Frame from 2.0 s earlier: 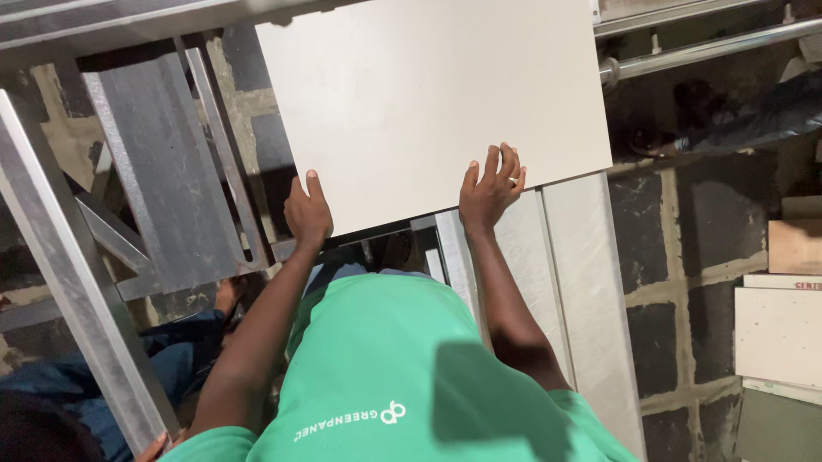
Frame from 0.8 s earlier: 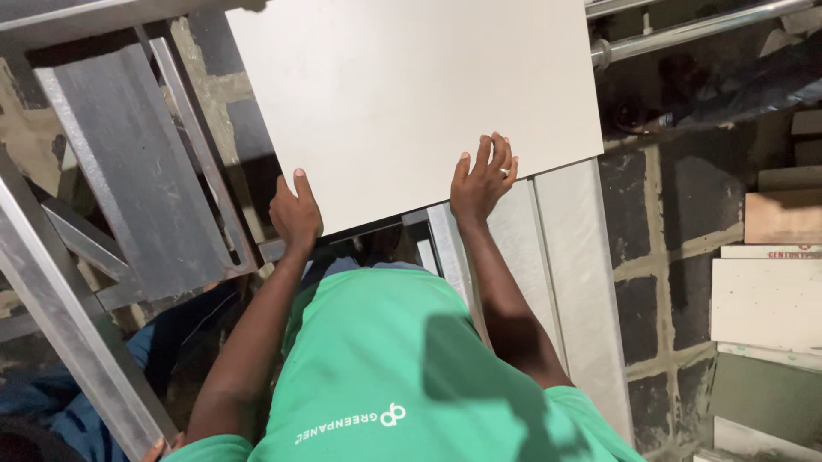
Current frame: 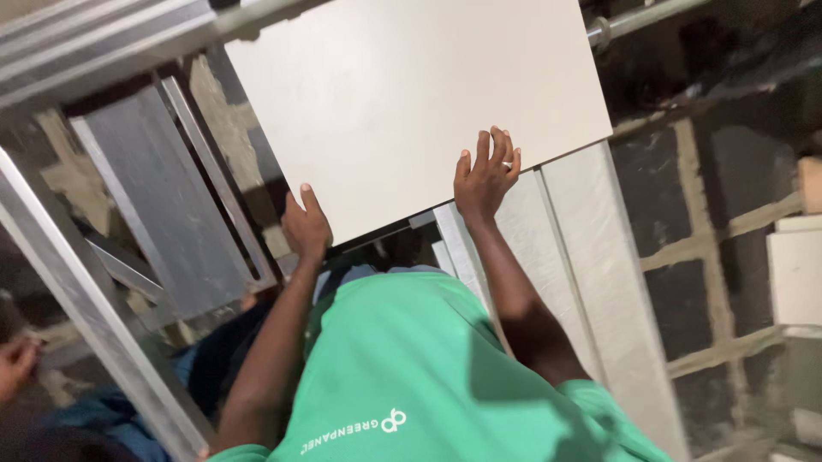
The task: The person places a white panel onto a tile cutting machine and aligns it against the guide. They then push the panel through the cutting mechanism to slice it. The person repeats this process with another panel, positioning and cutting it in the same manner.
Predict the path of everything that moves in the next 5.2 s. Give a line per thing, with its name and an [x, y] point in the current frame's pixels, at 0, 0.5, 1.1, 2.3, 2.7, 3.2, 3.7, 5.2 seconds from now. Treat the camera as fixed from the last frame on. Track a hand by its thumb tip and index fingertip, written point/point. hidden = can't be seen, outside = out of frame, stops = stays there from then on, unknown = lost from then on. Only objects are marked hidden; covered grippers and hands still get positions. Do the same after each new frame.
white rectangular panel: [424, 92] [445, 91] [442, 97] [432, 99] [429, 92] [419, 92] [407, 90] [409, 88]
right hand: [465, 155]/[481, 134] [467, 155]/[488, 135] [469, 154]/[489, 136] [466, 153]/[488, 134] [490, 133]/[496, 120] [486, 136]/[493, 120] stops

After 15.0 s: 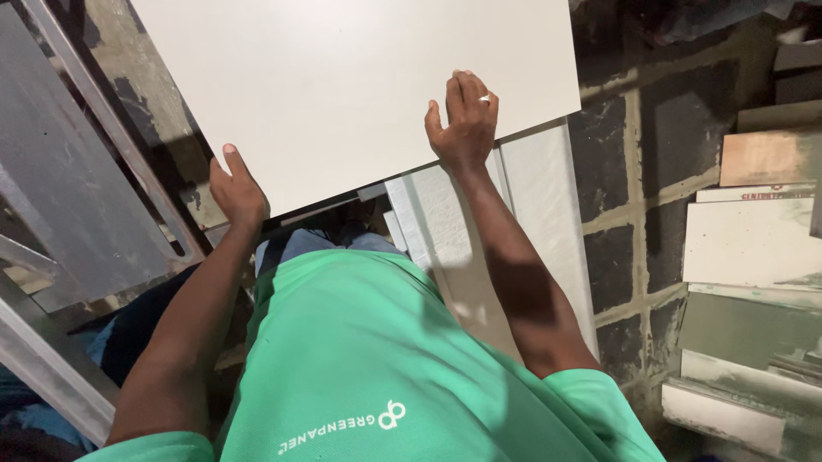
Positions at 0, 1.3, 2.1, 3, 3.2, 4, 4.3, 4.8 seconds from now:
white rectangular panel: [369, 38] [369, 47] [385, 46] [371, 49] [371, 46] [369, 47] [369, 48] [360, 48]

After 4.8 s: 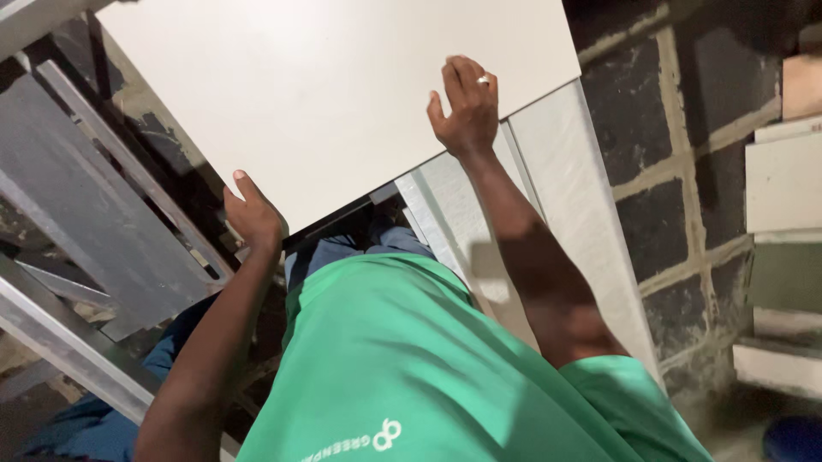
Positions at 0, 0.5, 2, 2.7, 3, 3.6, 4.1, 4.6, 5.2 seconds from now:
white rectangular panel: [347, 47] [353, 51] [351, 53] [361, 46] [365, 46] [357, 47] [358, 41] [363, 45] [365, 45]

